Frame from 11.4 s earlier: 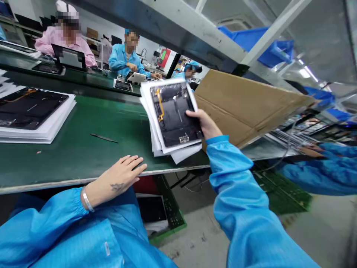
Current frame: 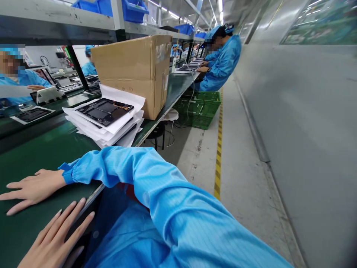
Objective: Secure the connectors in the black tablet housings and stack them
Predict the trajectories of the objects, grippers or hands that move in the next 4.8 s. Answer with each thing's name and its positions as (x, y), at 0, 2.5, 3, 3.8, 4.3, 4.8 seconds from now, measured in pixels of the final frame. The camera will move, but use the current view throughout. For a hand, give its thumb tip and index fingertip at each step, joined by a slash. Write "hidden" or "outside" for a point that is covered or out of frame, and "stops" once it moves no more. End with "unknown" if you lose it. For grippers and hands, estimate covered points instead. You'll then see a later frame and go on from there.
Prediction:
thin black pry tool: hidden hidden hidden (22, 200) (26, 190) hidden
left hand: (77, 235)/(93, 213) (87, 236)/(100, 208) (87, 236)/(100, 208) (96, 225)/(103, 207) (96, 219)/(102, 205) (96, 217)/(101, 206)

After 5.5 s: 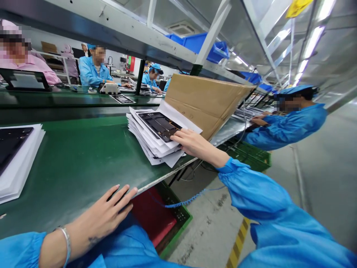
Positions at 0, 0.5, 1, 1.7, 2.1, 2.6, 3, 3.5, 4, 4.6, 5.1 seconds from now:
stack of black tablet housings with paper sheets: (160, 124) (167, 101) (132, 89) (166, 97) (158, 125) (164, 127) (164, 127) (160, 125) (159, 121) (162, 125) (160, 125)
thin black pry tool: hidden hidden (174, 84) (175, 126) (178, 148) (168, 159) (172, 165) (178, 147) (184, 136) (179, 140) (177, 141)
left hand: (125, 215)/(132, 206) (123, 205)/(135, 195) (102, 106)/(97, 64) (66, 129)/(68, 102) (102, 150)/(114, 138) (129, 154)/(137, 149) (131, 150)/(137, 146) (130, 152)/(139, 148) (153, 143)/(152, 142) (163, 132)/(158, 133) (160, 137)/(155, 139)
right hand: (181, 143)/(173, 142) (191, 102)/(189, 105) (145, 78)/(158, 86) (169, 115)/(164, 119) (169, 147)/(164, 136) (164, 154)/(161, 151) (164, 157)/(165, 157) (172, 136)/(167, 137) (172, 129)/(171, 131) (166, 143)/(166, 137) (167, 143)/(165, 140)

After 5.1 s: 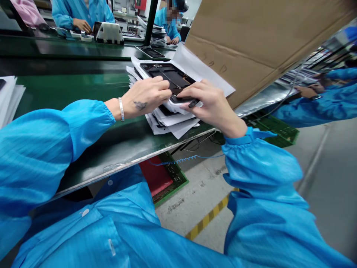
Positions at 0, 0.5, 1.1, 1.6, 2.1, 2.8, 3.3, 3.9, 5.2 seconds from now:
stack of black tablet housings with paper sheets: (171, 80) (170, 81) (172, 73) (177, 72) (173, 74) (172, 73) (174, 72) (175, 72) (175, 66)
thin black pry tool: (194, 103) (192, 108) (208, 89) (198, 93) (201, 93) (205, 90) (209, 89) (210, 87) (195, 88)
left hand: (169, 97)/(161, 101) (164, 106)/(157, 107) (167, 103)/(167, 102) (181, 79)/(176, 85) (167, 94)/(163, 96) (156, 92)/(156, 95) (162, 94)/(165, 95) (182, 99)/(180, 102) (177, 77)/(177, 83)
right hand: (178, 106)/(175, 101) (178, 102)/(176, 101) (186, 86)/(188, 90) (182, 95)/(184, 81) (195, 84)/(186, 86) (190, 81)/(186, 85) (192, 81)/(188, 84) (197, 78)/(191, 82) (186, 84)/(187, 70)

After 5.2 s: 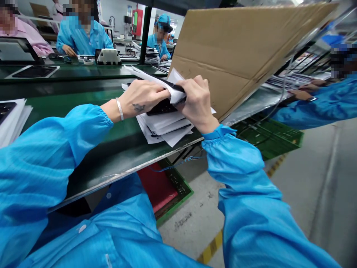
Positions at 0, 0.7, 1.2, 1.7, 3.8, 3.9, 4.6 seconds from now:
stack of black tablet housings with paper sheets: (162, 83) (160, 82) (160, 86) (149, 76) (155, 92) (153, 90) (154, 94)
thin black pry tool: (181, 100) (187, 97) (176, 111) hidden (185, 91) (166, 104) (163, 112)
left hand: (162, 93)/(164, 97) (152, 120)/(152, 112) (136, 69)/(144, 92) (140, 73)/(138, 71) (129, 97)/(132, 80) (138, 107)/(148, 102) (141, 99)/(144, 103)
right hand: (173, 97)/(172, 86) (174, 91)/(173, 89) (174, 100)/(168, 97) (137, 113)/(135, 99) (178, 91)/(171, 89) (171, 101)/(161, 105) (162, 110)/(157, 113)

